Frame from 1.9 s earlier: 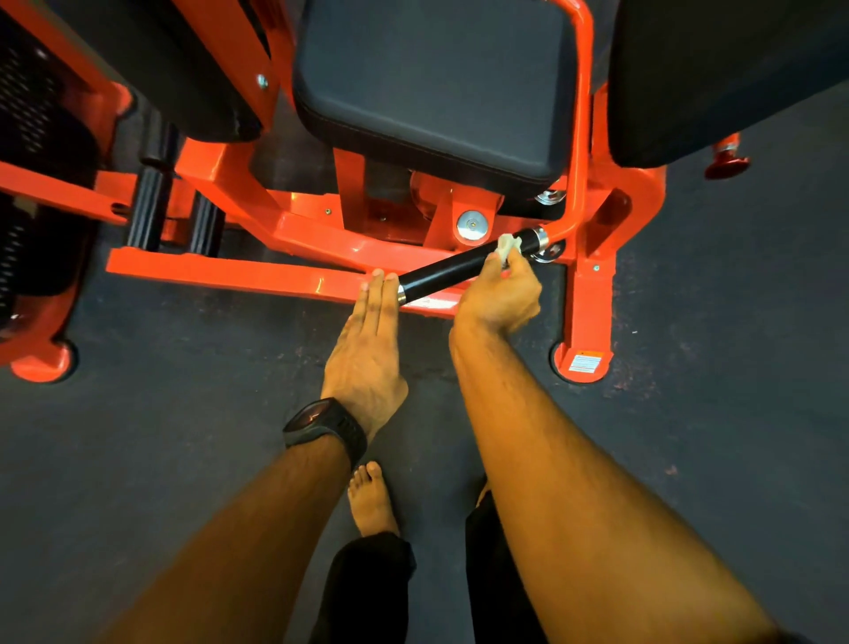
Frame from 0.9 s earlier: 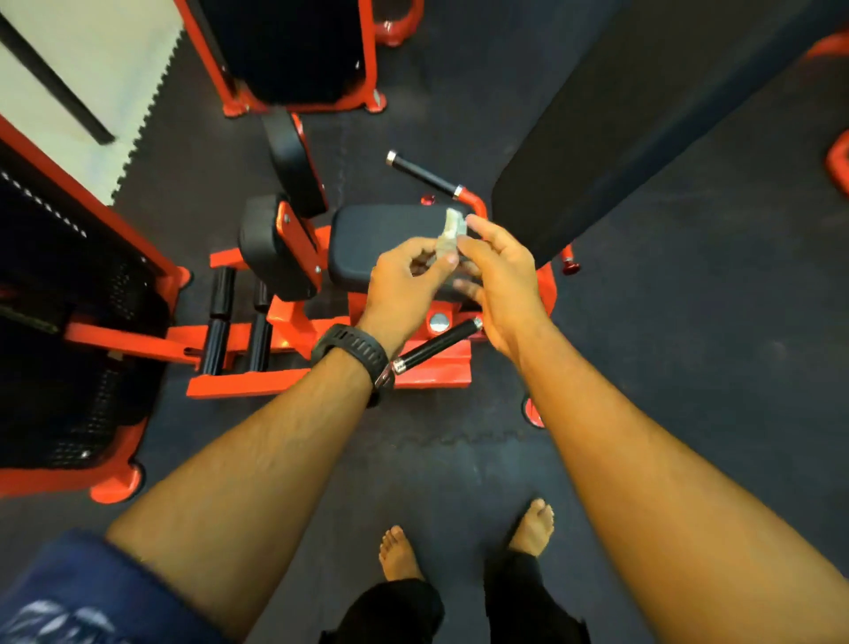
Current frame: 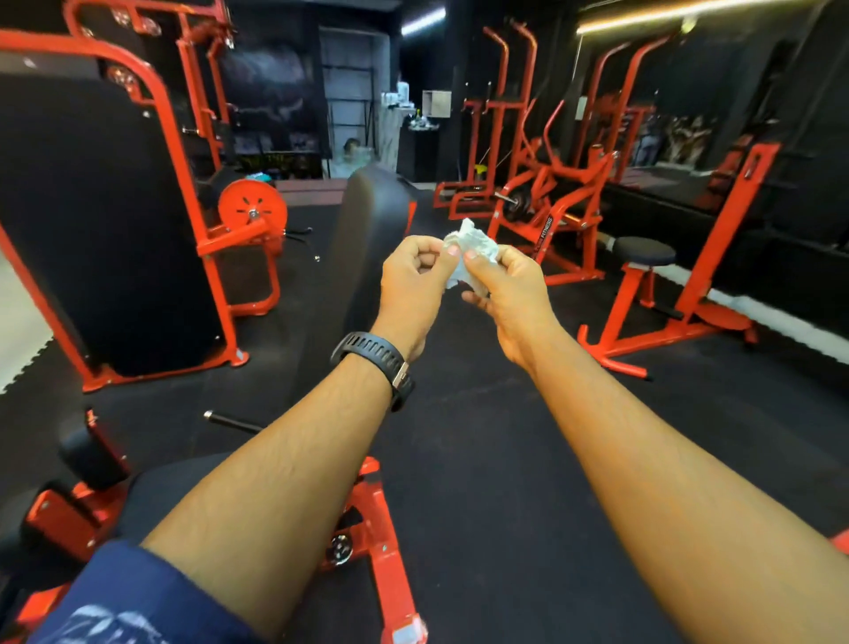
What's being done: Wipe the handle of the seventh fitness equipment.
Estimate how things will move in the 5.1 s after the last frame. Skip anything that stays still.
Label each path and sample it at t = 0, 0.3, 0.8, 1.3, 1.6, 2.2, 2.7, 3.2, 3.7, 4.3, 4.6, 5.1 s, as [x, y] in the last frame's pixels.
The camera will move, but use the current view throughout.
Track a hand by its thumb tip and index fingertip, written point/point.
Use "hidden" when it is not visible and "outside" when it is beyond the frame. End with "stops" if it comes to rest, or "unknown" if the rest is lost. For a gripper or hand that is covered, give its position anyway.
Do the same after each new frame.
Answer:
crumpled white wipe: [470, 250] [532, 229] [519, 175] [466, 174] [430, 185] [378, 188] [347, 204] [322, 231] [315, 252] [316, 254] [314, 254] [309, 246]
left hand: [453, 249]/[449, 252] [513, 221]/[515, 216] [515, 163]/[510, 170] [460, 170]/[458, 173] [424, 184]/[424, 183] [374, 189]/[374, 191] [344, 206]/[343, 204] [325, 237]/[320, 239] [321, 254]/[317, 256] stops
right hand: [467, 255]/[465, 255] [533, 234]/[531, 217] [518, 178]/[519, 174] [464, 171]/[461, 171] [430, 181]/[426, 180] [377, 187]/[376, 185] [347, 203]/[344, 203] [322, 230]/[318, 231] [319, 251]/[314, 255] [317, 250]/[313, 253] [319, 253]/[315, 256] [314, 247]/[311, 249]

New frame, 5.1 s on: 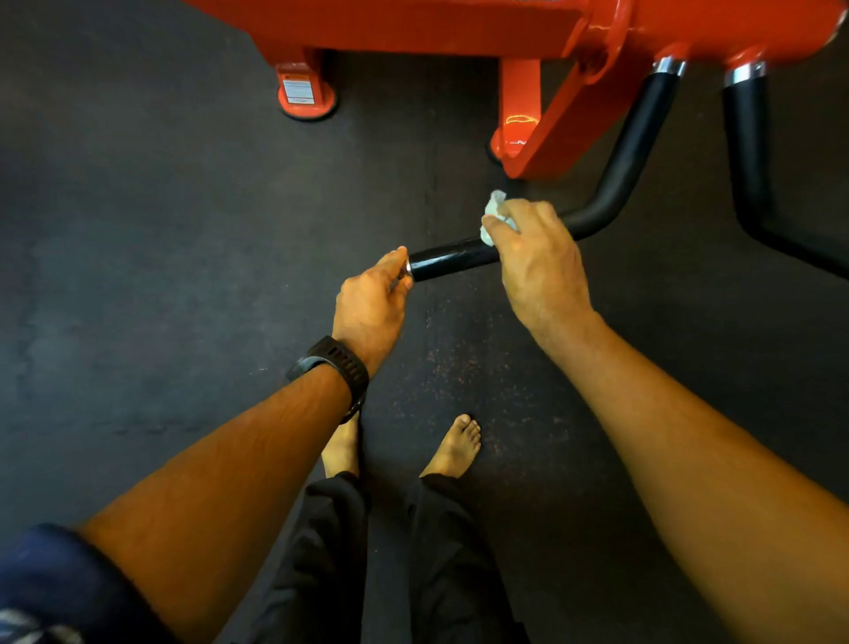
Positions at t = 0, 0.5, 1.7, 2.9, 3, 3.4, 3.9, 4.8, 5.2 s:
crumpled white wipe: [495, 219] [508, 218] [470, 230] [507, 244] [503, 254] [482, 270] [508, 261] [507, 231] [480, 235]
right hand: [484, 248]/[479, 232] [510, 243]/[504, 215] [486, 259]/[480, 227] [491, 264]/[511, 249] [483, 261]/[497, 258] [456, 283]/[473, 258] [492, 268]/[495, 253] [505, 250]/[497, 230] [508, 236]/[503, 227]

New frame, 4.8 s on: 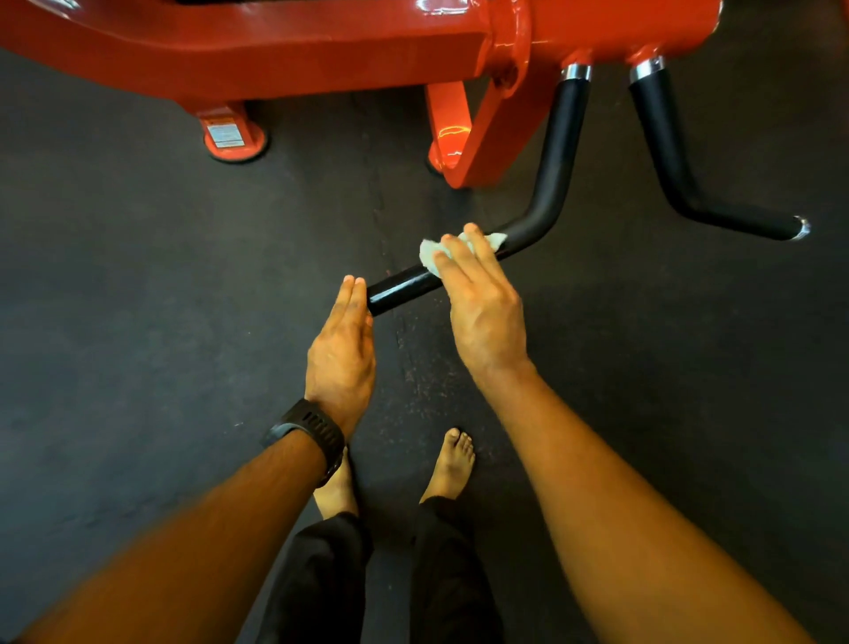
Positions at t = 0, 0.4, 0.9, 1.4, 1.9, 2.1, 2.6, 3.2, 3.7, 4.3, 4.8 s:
crumpled white wipe: [454, 251] [428, 259] [449, 244] [518, 234] [455, 286] [469, 280] [463, 282] [496, 212] [504, 206] [547, 185] [549, 198]
left hand: [366, 315]/[357, 277] [371, 316]/[358, 276] [397, 321]/[364, 278] [405, 320]/[376, 268] [403, 329]/[387, 264] [406, 325]/[396, 256] [407, 323]/[408, 252] [410, 325]/[409, 253] [430, 312]/[420, 243] [476, 323]/[456, 226] [479, 312]/[468, 214]
right hand: [456, 270]/[444, 251] [455, 256]/[450, 246] [472, 258]/[467, 256] [508, 259]/[524, 229] [450, 288]/[452, 260] [469, 279]/[471, 263] [471, 283]/[468, 264] [499, 259]/[482, 230] [529, 239]/[512, 213] [531, 219]/[564, 176] [551, 204]/[563, 171]

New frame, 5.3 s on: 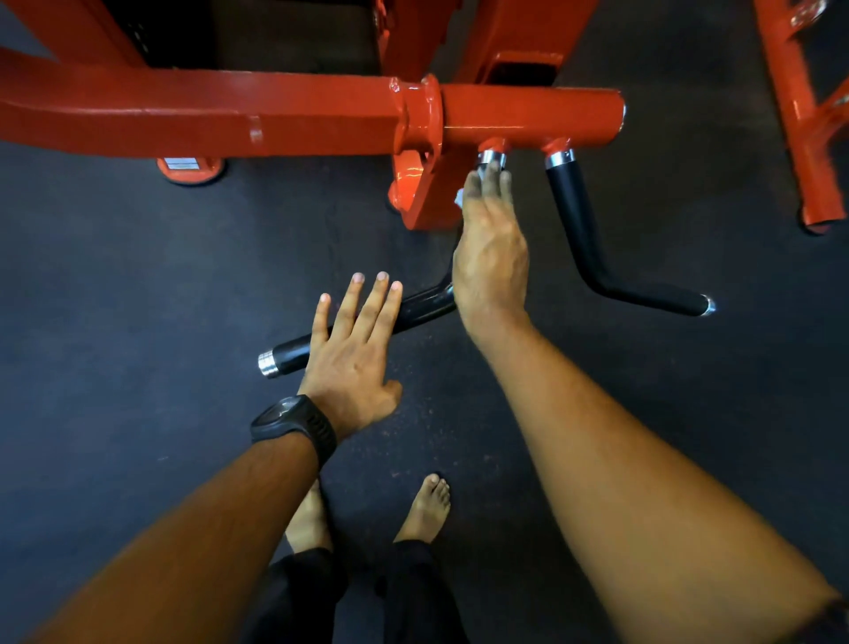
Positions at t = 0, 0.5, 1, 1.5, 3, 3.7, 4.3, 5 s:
crumpled white wipe: [462, 197] [439, 212] [503, 180] [484, 260] hidden hidden [486, 261] [438, 325]
right hand: [484, 232]/[483, 183] [478, 228]/[457, 196] [500, 196]/[491, 177] [474, 272]/[460, 259] [490, 219]/[452, 188] [480, 223]/[452, 201] [473, 305]/[482, 252] [439, 335]/[428, 312]

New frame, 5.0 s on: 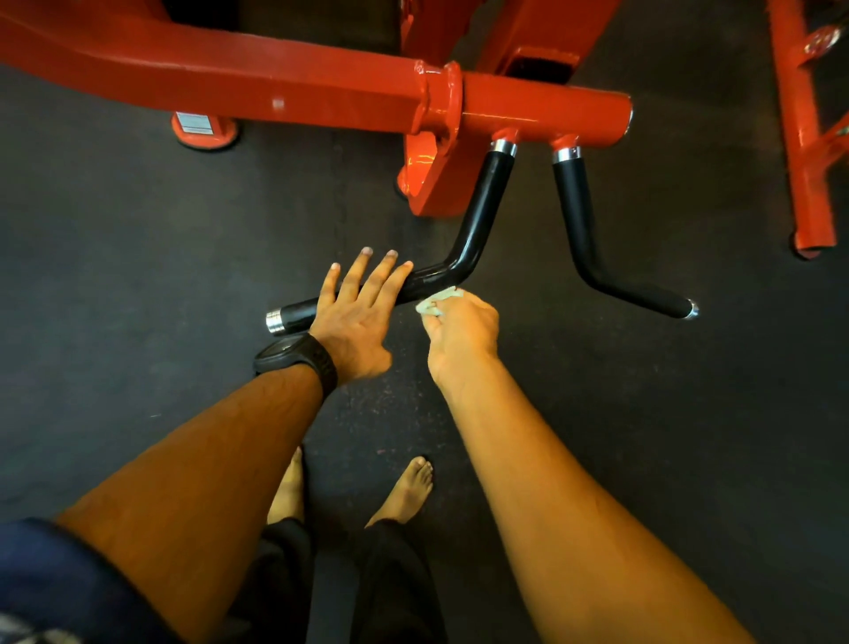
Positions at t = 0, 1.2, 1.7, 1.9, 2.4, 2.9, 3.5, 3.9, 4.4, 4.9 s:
crumpled white wipe: [438, 300] [476, 207] [456, 202] [478, 179] [473, 174] [502, 202] [475, 258] [595, 178] [568, 168] [561, 157]
left hand: [381, 348]/[402, 255] [376, 349]/[399, 254] [375, 348]/[398, 253] [375, 347]/[400, 253] [373, 347]/[399, 254] [374, 347]/[401, 254] [381, 342]/[397, 253] [499, 268]/[517, 176] [507, 241]/[535, 151] [510, 231]/[530, 151]
right hand: [437, 311]/[429, 287] [462, 249]/[447, 240] [479, 197]/[459, 179] [483, 203]/[468, 193] [498, 245]/[483, 176] [486, 245]/[468, 238] [485, 281]/[493, 252] [587, 206]/[608, 173] [570, 201]/[588, 157] [577, 198]/[587, 163]

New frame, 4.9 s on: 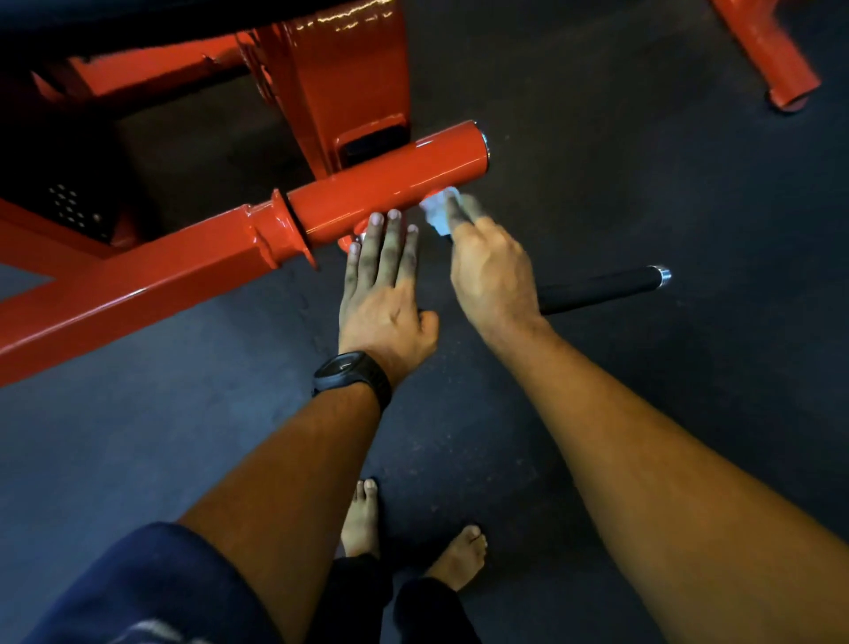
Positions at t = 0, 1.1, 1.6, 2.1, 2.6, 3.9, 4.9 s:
crumpled white wipe: [439, 210] [469, 259] [475, 222] [478, 245] [441, 226] [467, 233] [495, 245]
right hand: [474, 242]/[469, 201] [497, 286]/[486, 249] [488, 225]/[475, 232] [506, 280]/[497, 244] [462, 280]/[448, 254] [489, 268]/[486, 217] [508, 274]/[509, 259]

